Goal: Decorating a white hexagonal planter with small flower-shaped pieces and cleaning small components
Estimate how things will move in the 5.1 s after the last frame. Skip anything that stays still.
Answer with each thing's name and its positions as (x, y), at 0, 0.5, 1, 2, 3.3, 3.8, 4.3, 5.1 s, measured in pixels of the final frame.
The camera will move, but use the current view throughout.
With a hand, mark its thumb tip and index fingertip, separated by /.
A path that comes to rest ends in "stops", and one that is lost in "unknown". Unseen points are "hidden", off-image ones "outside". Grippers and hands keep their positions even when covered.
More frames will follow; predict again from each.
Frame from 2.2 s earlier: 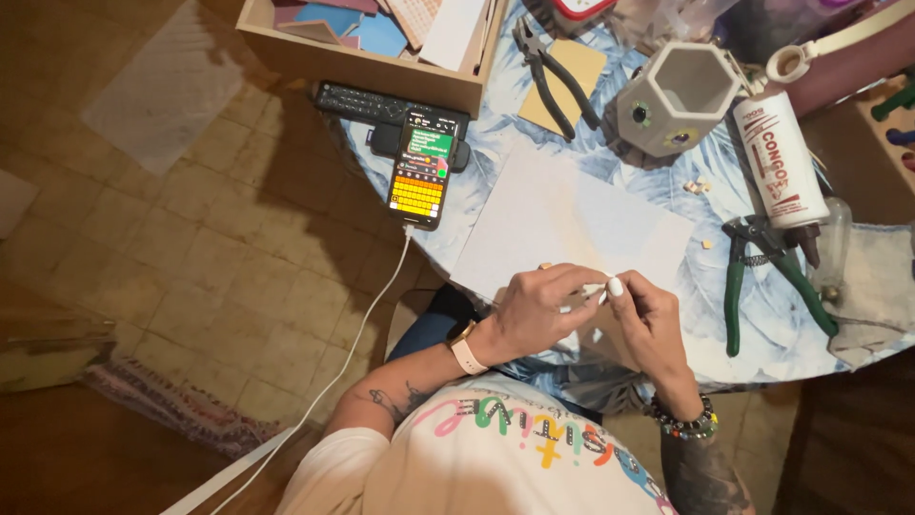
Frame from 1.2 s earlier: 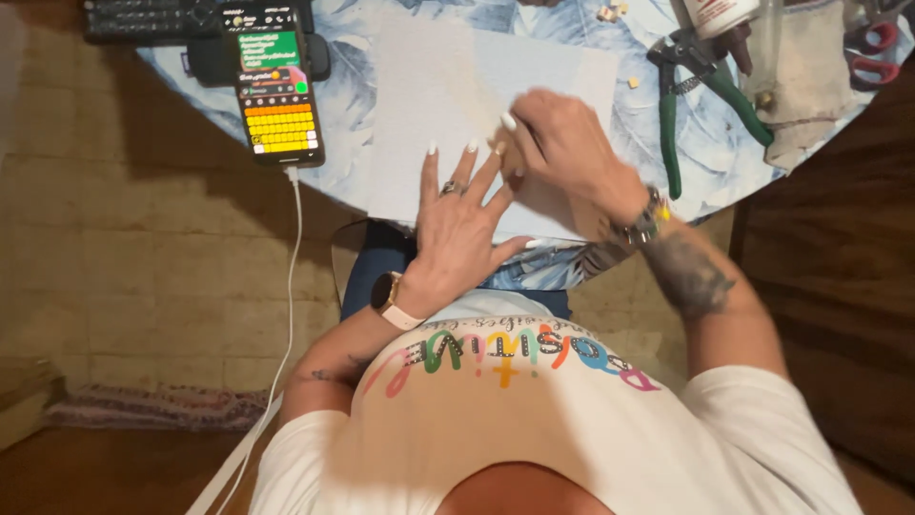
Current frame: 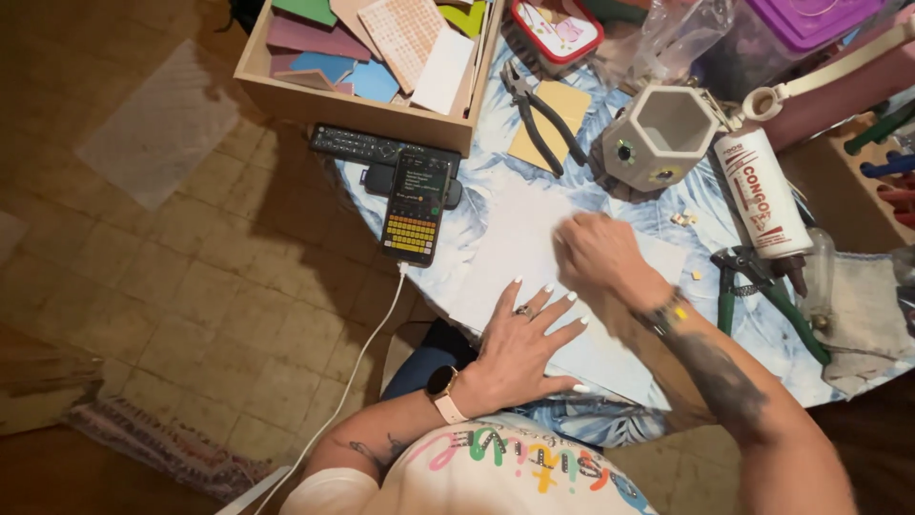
small yellow mosaic tile: hidden hidden (594, 319) hidden (539, 225) (542, 226) (580, 271) (605, 311)
left hand: (579, 387)/(582, 324) (595, 362)/(600, 302) (592, 339)/(605, 305) (593, 327)/(610, 308) (553, 234)/(546, 214) (556, 235)/(549, 213) (583, 281)/(586, 257) (598, 313)/(617, 301)
right hand: (561, 248)/(573, 245) (621, 322)/(625, 344) (600, 318)/(585, 334) (608, 321)/(588, 319) (605, 317)/(591, 307) (604, 318)/(589, 308) (619, 306)/(610, 282) (598, 318)/(595, 311)

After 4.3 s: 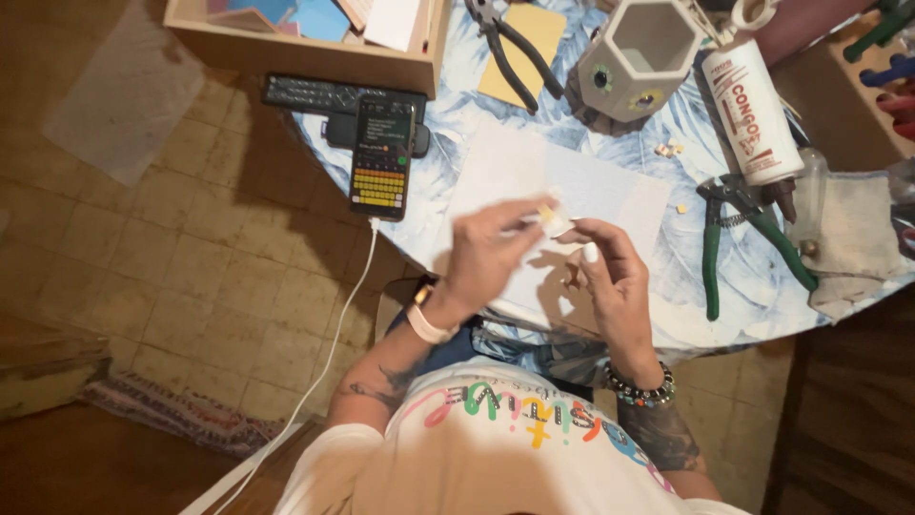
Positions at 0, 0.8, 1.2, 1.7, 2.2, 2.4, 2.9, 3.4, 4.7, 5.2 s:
small yellow mosaic tile: (546, 213) (575, 253) (582, 255) (579, 264) (584, 266) (584, 267) (583, 267) (582, 267) hidden hidden
left hand: (549, 224)/(551, 198) (566, 256)/(583, 242) (573, 267)/(585, 249) (568, 273)/(582, 253) (576, 275)/(588, 257) (580, 276)/(590, 258) (580, 263)/(586, 254) (571, 276)/(582, 254) (560, 326)/(556, 268) (558, 335)/(558, 272)
right hand: (589, 247)/(580, 223) (571, 261)/(569, 254) (591, 252)/(581, 256) (589, 257)/(582, 264) (590, 257)/(571, 274) (586, 258)/(567, 272) (584, 261)/(572, 287) (595, 259)/(576, 282) (564, 196)/(565, 194) (610, 278)/(617, 278)

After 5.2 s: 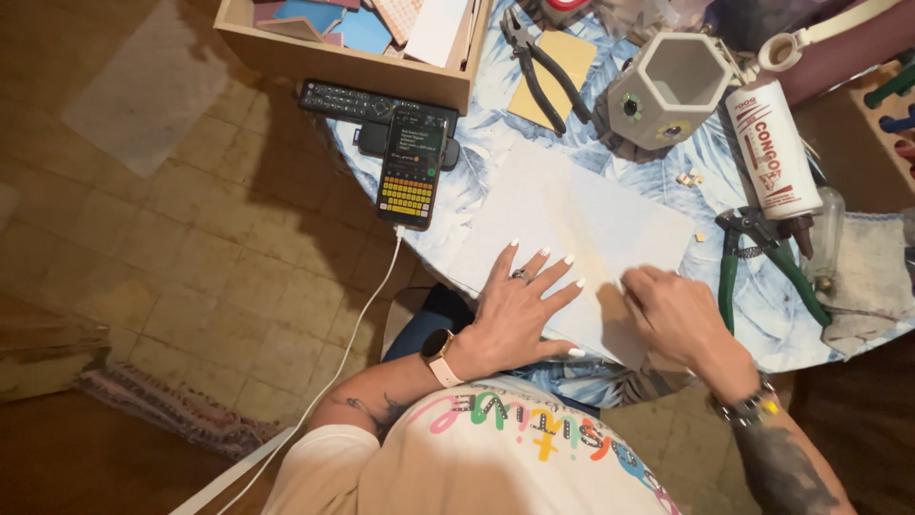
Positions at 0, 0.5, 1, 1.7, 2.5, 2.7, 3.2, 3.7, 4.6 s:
small yellow mosaic tile: hidden hidden hidden (577, 223) hidden hidden hidden (605, 271) (602, 270)
left hand: (576, 351)/(578, 289) (576, 350)/(578, 285) (595, 328)/(603, 253) (581, 245)/(600, 209) (591, 307)/(601, 256) (580, 331)/(587, 276) (577, 337)/(585, 275) (589, 285)/(614, 248) (597, 282)/(616, 258)
right hand: (628, 298)/(635, 299) (568, 209)/(573, 206) (626, 282)/(628, 297) (592, 222)/(568, 233) (622, 227)/(618, 237) (602, 214)/(619, 218) (593, 240)/(608, 248) (619, 271)/(603, 279) (629, 270)/(603, 280)

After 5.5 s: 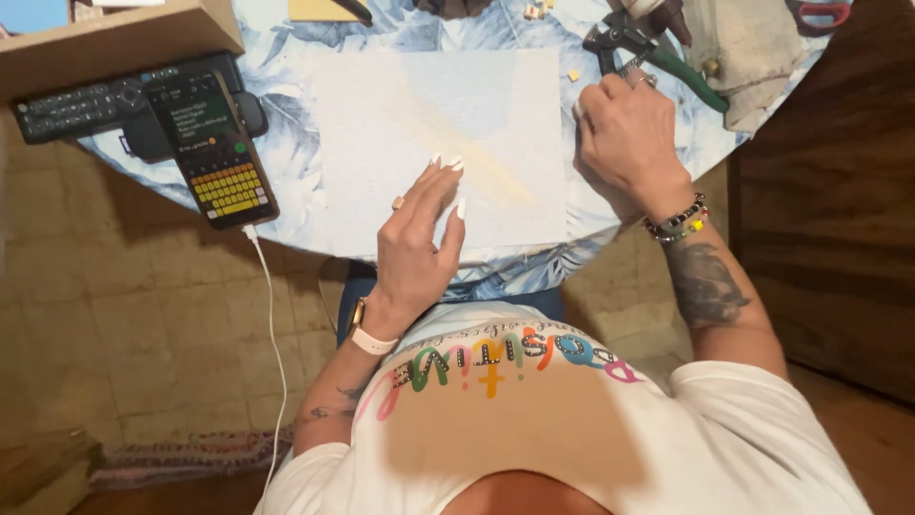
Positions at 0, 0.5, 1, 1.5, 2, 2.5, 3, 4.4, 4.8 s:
small yellow mosaic tile: (543, 127) (577, 106) stops
left hand: (454, 209)/(459, 173) (451, 207)/(456, 170) (448, 212)/(446, 170) (448, 209)/(442, 159) (451, 218)/(436, 172) (440, 227)/(434, 183) (423, 199)/(411, 162) (413, 194)/(410, 171) (415, 190)/(412, 170)
right hand: (582, 109)/(598, 113) (598, 31)/(606, 20) (565, 37)/outside (486, 156)/(497, 134) (523, 89)/(520, 77) (537, 35)/(519, 19) (427, 170)/(441, 139) (423, 162)/(430, 197) (422, 165)/(427, 200)

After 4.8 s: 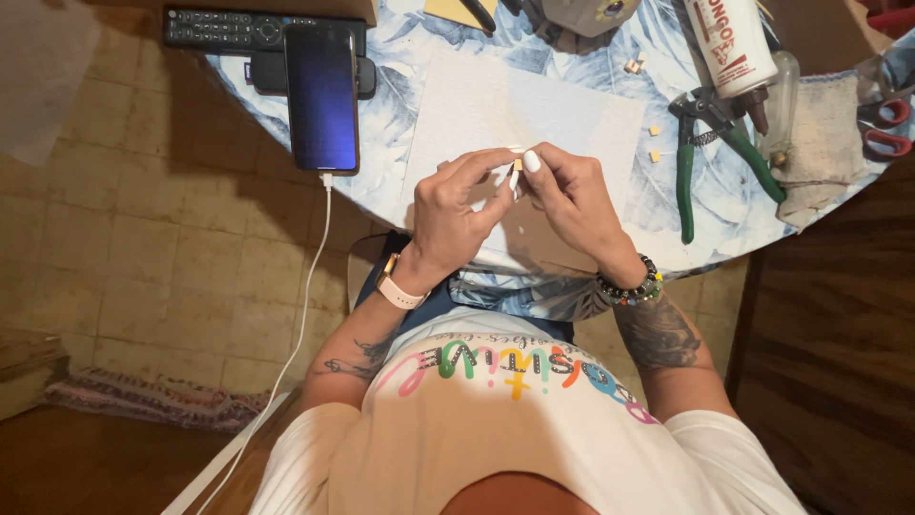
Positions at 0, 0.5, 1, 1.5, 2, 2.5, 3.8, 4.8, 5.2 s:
left hand: (511, 178)/(517, 158) (511, 180)/(517, 161) (510, 200)/(510, 169) (509, 186)/(514, 164) (509, 188)/(516, 168) (530, 260)/(529, 204) (528, 270)/(523, 208) stops
right hand: (526, 157)/(515, 191) (525, 157)/(515, 188) (537, 152)/(532, 176) (517, 165)/(512, 187) (521, 165)/(516, 192) (522, 132)/(532, 135) (496, 113)/(501, 104) (571, 216)/(571, 209) (505, 118)/(510, 110)

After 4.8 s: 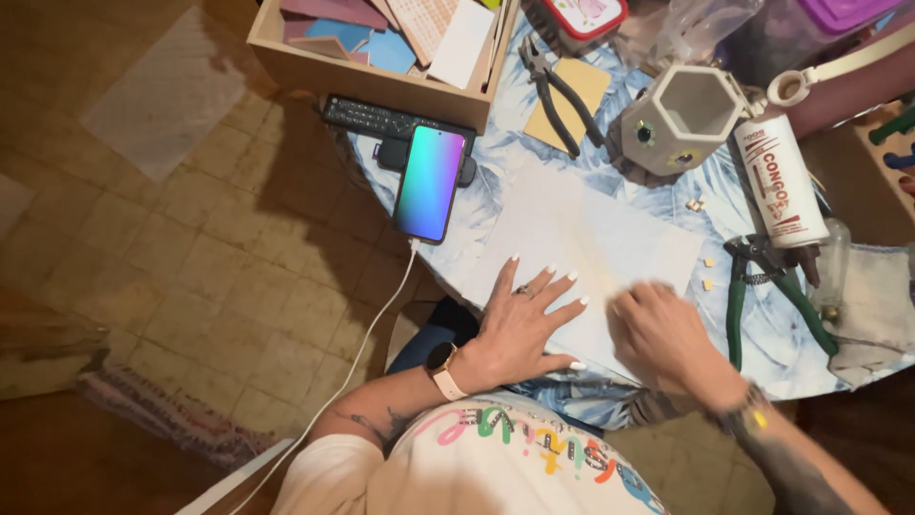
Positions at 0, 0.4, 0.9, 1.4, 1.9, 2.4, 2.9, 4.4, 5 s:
left hand: (575, 364)/(582, 305) (578, 363)/(582, 306) (580, 366)/(584, 306) (584, 270)/(603, 230) (588, 269)/(608, 239) (588, 272)/(606, 248) (587, 272)/(601, 252) (577, 364)/(576, 294) (579, 370)/(576, 294)
right hand: (622, 324)/(623, 318) (576, 227)/(581, 221) (643, 339)/(653, 333) (610, 243)/(595, 259) (613, 245)/(595, 260) (621, 246)/(605, 263) (611, 253)/(597, 278) (569, 233)/(574, 227) (575, 227)/(581, 222)

